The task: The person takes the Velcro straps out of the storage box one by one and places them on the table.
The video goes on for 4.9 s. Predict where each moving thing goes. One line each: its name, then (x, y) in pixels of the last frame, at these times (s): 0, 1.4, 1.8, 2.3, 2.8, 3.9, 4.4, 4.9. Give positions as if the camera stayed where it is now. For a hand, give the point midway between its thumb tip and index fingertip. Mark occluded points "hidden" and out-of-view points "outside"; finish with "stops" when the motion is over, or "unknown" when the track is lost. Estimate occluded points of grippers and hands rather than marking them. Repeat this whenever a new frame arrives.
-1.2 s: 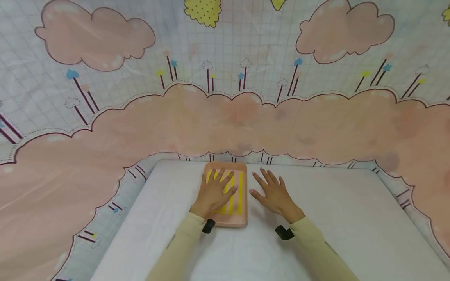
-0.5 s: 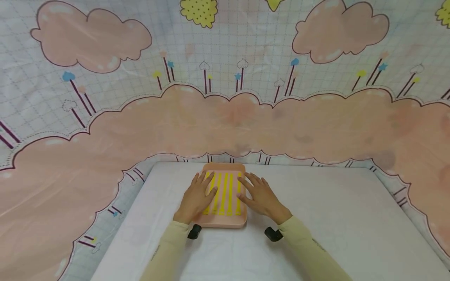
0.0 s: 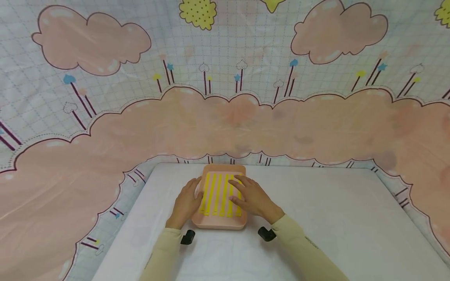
left hand: (197, 184) (193, 195) stops
right hand: (225, 189) (203, 191) (200, 190) (200, 191) (198, 195) stops

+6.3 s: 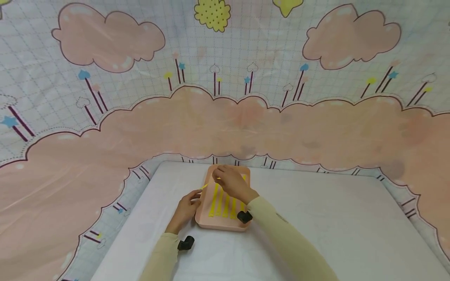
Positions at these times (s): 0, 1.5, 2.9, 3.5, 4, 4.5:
yellow Velcro strap: (210, 182) (243, 187) (262, 198) stops
right hand: (211, 181) (238, 181) (258, 191) stops

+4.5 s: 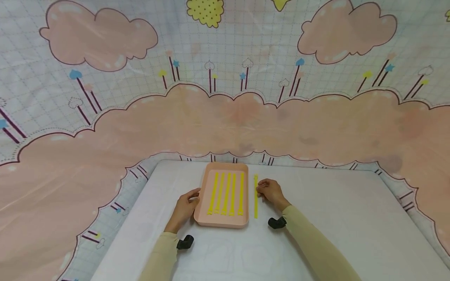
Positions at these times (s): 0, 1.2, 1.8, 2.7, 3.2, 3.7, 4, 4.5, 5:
right hand: (253, 187) (253, 181) (244, 183) (227, 181) (217, 180) (207, 181) (206, 183) (206, 186) (208, 191)

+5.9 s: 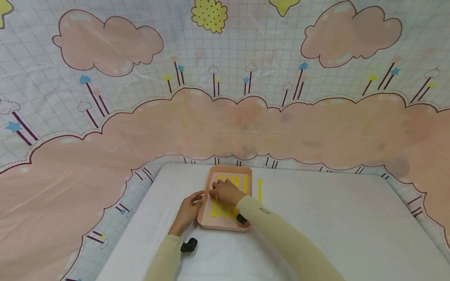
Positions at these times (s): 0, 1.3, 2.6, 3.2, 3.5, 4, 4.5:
yellow Velcro strap: (217, 197) (215, 196) (220, 182) (228, 185) (234, 186) (246, 188) (260, 190)
right hand: (210, 197) (209, 192) (215, 182) (224, 178) (230, 177) (243, 180) (256, 182)

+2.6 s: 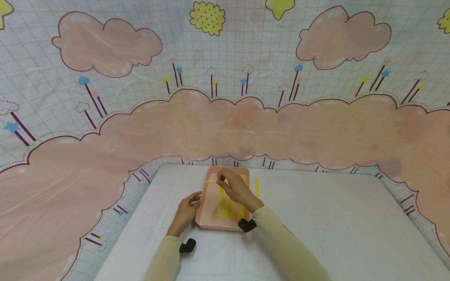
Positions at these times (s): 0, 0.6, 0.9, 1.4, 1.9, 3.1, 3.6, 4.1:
yellow Velcro strap: (218, 181) (226, 185) (231, 185) (243, 186) (257, 188) (268, 196) (267, 197) (266, 199)
right hand: (213, 182) (222, 178) (228, 177) (241, 180) (254, 182) (266, 190) stops

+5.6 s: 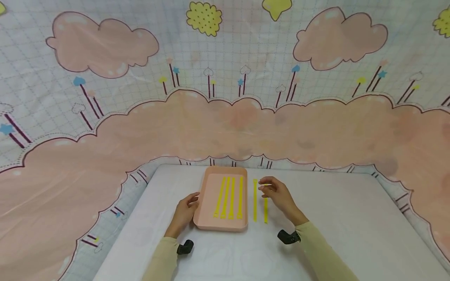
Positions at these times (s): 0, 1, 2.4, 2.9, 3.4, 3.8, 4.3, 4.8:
right hand: (255, 185) (229, 181) (210, 189) (210, 195) (211, 197) stops

